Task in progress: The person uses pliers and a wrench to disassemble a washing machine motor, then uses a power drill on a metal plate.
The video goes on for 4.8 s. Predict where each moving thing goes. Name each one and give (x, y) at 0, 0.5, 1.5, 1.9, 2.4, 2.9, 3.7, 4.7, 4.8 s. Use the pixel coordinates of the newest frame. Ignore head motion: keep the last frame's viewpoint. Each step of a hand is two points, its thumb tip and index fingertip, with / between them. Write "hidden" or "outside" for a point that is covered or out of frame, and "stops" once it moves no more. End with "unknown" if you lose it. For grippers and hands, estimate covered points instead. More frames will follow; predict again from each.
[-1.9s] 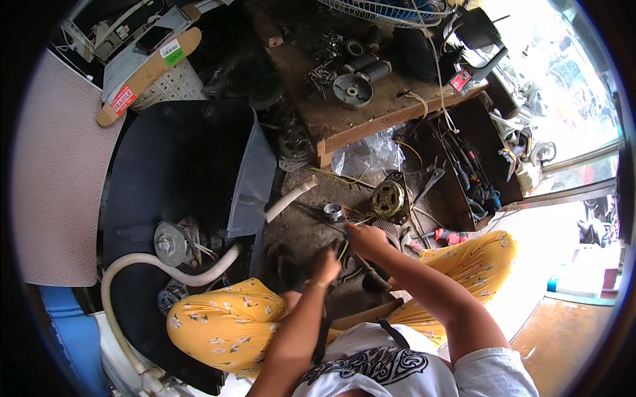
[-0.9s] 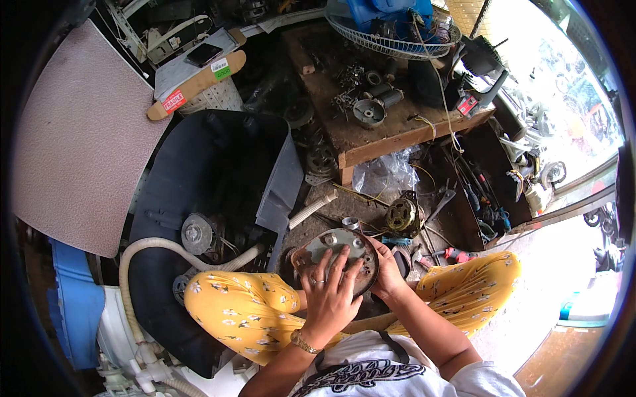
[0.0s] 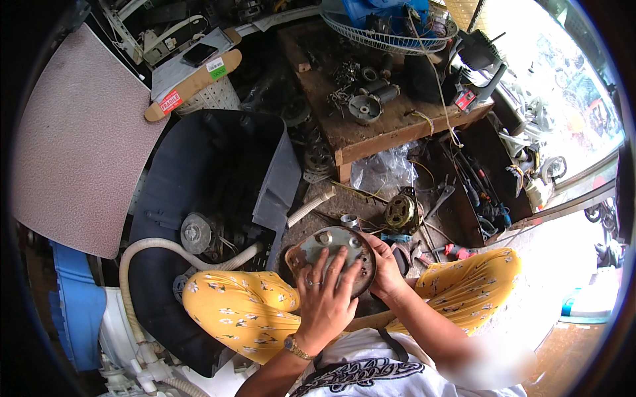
round rusty metal plate: (334, 259) (299, 263) (284, 288) (310, 301) (313, 304) (319, 298) (322, 301) (326, 292) (327, 292)
pliers with yellow-black handles: hidden (351, 273) (376, 261) (356, 258) (351, 259) (348, 254) (353, 265) (366, 256) (366, 257)
left hand: (350, 296)/(355, 266) (288, 274)/(287, 258) (255, 293)/(260, 272) (284, 300)/(299, 274) (292, 313)/(303, 272) (299, 308)/(307, 267) (301, 309)/(305, 270) (312, 298)/(311, 267) (314, 298)/(311, 267)
right hand: (360, 245)/(349, 237) (363, 276)/(364, 267) (378, 274)/(368, 260) (377, 278)/(360, 259) (369, 270)/(357, 258) (375, 261)/(365, 248) (378, 275)/(371, 261) (388, 284)/(367, 253) (387, 283)/(366, 253)

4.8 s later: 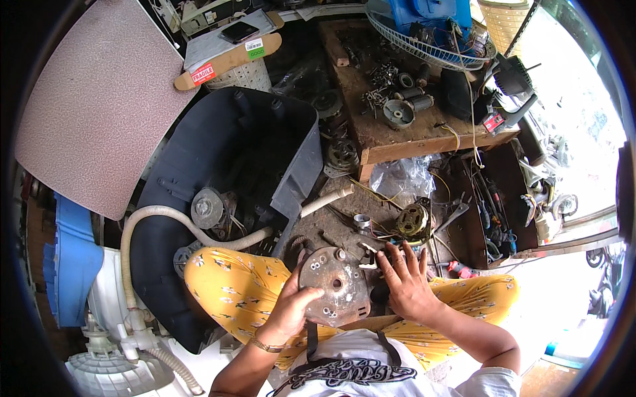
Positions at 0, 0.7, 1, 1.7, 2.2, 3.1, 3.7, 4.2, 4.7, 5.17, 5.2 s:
round rusty metal plate: (335, 287) (341, 294) (343, 292) (343, 290) (376, 244) (342, 232) (346, 243) (438, 244) (428, 250) (355, 230) (353, 230)
pliers with yellow-black handles: (378, 258) (356, 265) (357, 264) (361, 266) (382, 236) (367, 244) (369, 261) (405, 280) (385, 282) (377, 239) (375, 238)
left hand: (321, 291)/(323, 259) (329, 301)/(332, 264) (333, 301)/(334, 262) (329, 292)/(340, 264) (397, 314)/(382, 261) (349, 264)/(348, 243) (348, 276)/(351, 256) (369, 265)/(355, 222) (359, 264)/(341, 220) (349, 238)/(329, 220) (348, 235)/(325, 215)
right hand: (393, 287)/(379, 255) (375, 284)/(362, 258) (369, 288)/(361, 258) (373, 292)/(371, 259) (374, 253)/(381, 225) (362, 286)/(392, 242) (371, 304)/(389, 260) (425, 308)/(388, 262) (402, 321)/(384, 270) (368, 275)/(397, 244) (367, 273)/(397, 243)

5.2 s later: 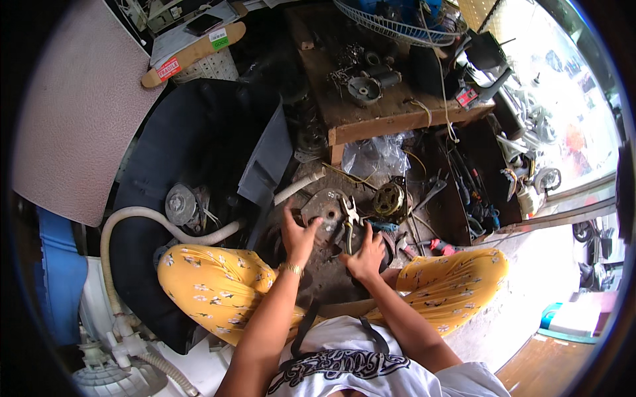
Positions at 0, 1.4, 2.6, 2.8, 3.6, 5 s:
round rusty metal plate: (326, 213) (315, 240) (315, 240) (304, 236) (297, 246) (306, 244)
pliers with yellow-black handles: (351, 220) (328, 236) (355, 199) (365, 227) (356, 202) (356, 202)
claw hammer: (336, 242) (336, 242) (336, 242) (336, 242) (327, 250) (320, 253)
left hand: (320, 219)/(294, 200) (331, 254)/(338, 255) (349, 200)/(341, 198) (308, 222)/(296, 219) (280, 233)/(279, 235) (298, 254)/(293, 230)
right hand: (344, 256)/(372, 224) (333, 251)/(343, 232) (366, 221)/(363, 214) (367, 241)/(364, 236) (330, 243)/(326, 253) (324, 259)/(331, 256)

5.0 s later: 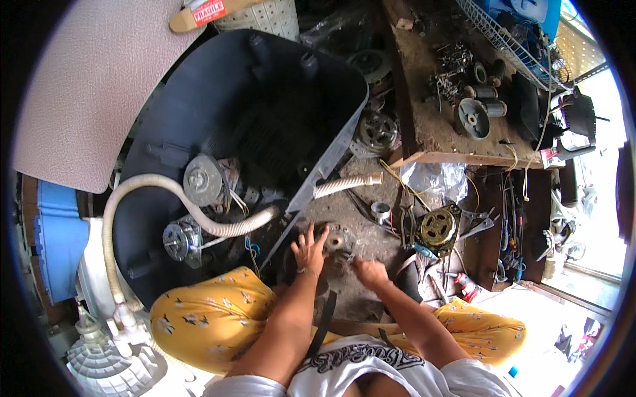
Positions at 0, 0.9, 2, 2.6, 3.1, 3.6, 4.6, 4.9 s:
round rusty metal plate: (335, 242) (337, 243) (335, 244) (339, 248) (178, 221) (155, 216) (182, 243) (191, 243)
claw hammer: (349, 258) (366, 236) (377, 235) (387, 228) (329, 335) hidden hidden hidden
left hand: (326, 253)/(327, 228) (325, 255)/(327, 229) (322, 248)/(316, 230) (338, 233)/(339, 224) (115, 174)/(133, 146) (126, 232)/(143, 218) (164, 253)/(164, 247) (172, 256)/(174, 252)
right hand: (353, 267)/(360, 264) (356, 245)/(362, 237) (372, 248)/(380, 247) (385, 243)/(389, 235) (288, 162)/(237, 157) (162, 191)/(160, 184) (180, 230)/(180, 220) (190, 233)/(190, 221)

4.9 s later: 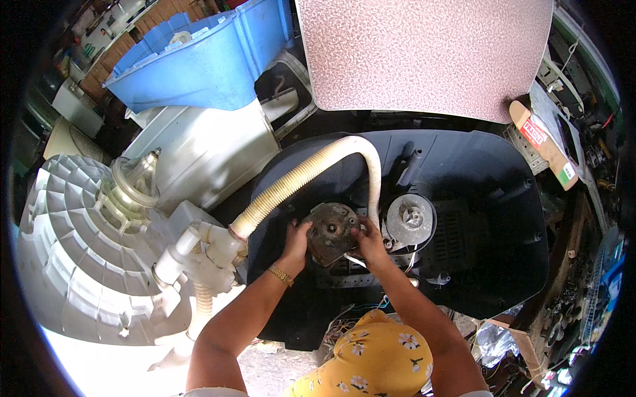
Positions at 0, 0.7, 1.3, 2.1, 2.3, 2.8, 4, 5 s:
left hand: (306, 222)/(307, 218) (316, 225)/(311, 218) (313, 226)/(310, 220) (318, 230)/(310, 223) (318, 231)/(310, 224) (317, 229)/(312, 221) (314, 221)/(305, 213) (313, 233)/(304, 219)
right hand: (351, 230)/(355, 219) (364, 235)/(365, 227) (356, 249)/(358, 239) (364, 236)/(363, 228) (362, 236)/(361, 229) (358, 239)/(360, 231) (354, 254)/(356, 252) (361, 240)/(364, 228)

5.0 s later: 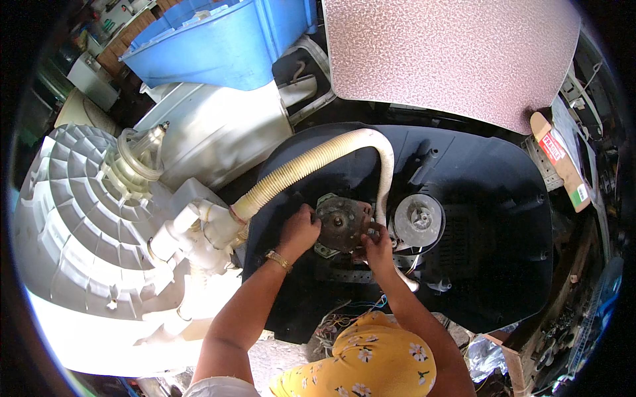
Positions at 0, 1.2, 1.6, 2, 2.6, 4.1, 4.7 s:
left hand: (314, 223)/(307, 209) (318, 229)/(312, 213) (319, 228)/(312, 213) (320, 230)/(311, 210) (327, 235)/(314, 206) (327, 234)/(316, 205) (319, 233)/(314, 202)
right hand: (362, 235)/(367, 223) (363, 230)/(367, 212) stops

